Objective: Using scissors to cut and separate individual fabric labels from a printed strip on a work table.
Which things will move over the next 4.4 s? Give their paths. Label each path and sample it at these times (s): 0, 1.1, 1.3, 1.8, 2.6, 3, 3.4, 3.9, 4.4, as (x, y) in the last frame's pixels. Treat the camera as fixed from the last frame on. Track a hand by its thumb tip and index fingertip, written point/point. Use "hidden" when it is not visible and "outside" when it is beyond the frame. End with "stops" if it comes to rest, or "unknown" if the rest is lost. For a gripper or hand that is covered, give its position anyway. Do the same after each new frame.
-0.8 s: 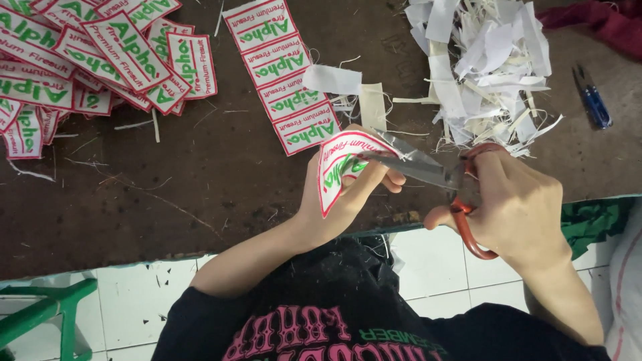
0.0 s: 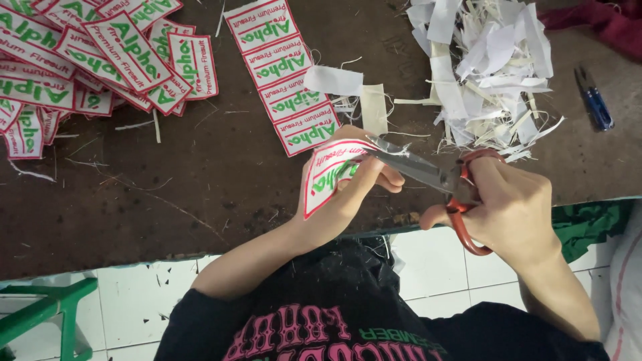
red-handled scissors: (449, 183) (440, 182) (441, 184) (440, 188) (447, 185) (446, 187) (441, 188) (447, 186) (439, 191)
white fabric Alpha label with red border: (339, 167) (340, 171) (341, 173) (347, 179) (349, 164) (348, 161) (346, 165) (342, 161) (352, 167)
left hand: (383, 161)/(385, 153) (388, 161)/(411, 152) (386, 166)/(401, 158) (392, 173)/(396, 168) (377, 169)/(375, 170) (377, 165)/(375, 164) (379, 173)/(369, 178) (376, 167)/(371, 161) (382, 175)/(376, 178)
right hand: (411, 225)/(483, 198) (413, 221)/(449, 146) (413, 232)/(449, 151) (416, 237)/(441, 148) (415, 228)/(454, 156) (421, 239)/(457, 150) (418, 241)/(450, 157) (427, 238)/(448, 153) (415, 239)/(442, 158)

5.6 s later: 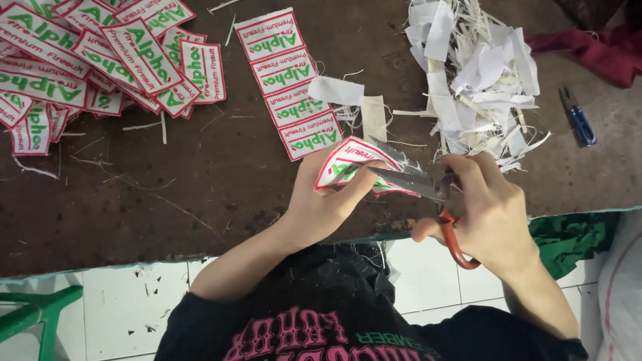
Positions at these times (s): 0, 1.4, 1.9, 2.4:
white fabric Alpha label with red border: (361, 168) (367, 178) (369, 176) (382, 187)
left hand: (373, 164)/(385, 173) (383, 177)/(381, 184) (370, 166)/(367, 154) (380, 174)/(385, 176)
right hand: (415, 239)/(446, 163) (406, 233)/(435, 167) (402, 236)/(442, 168) (416, 247)/(440, 165)

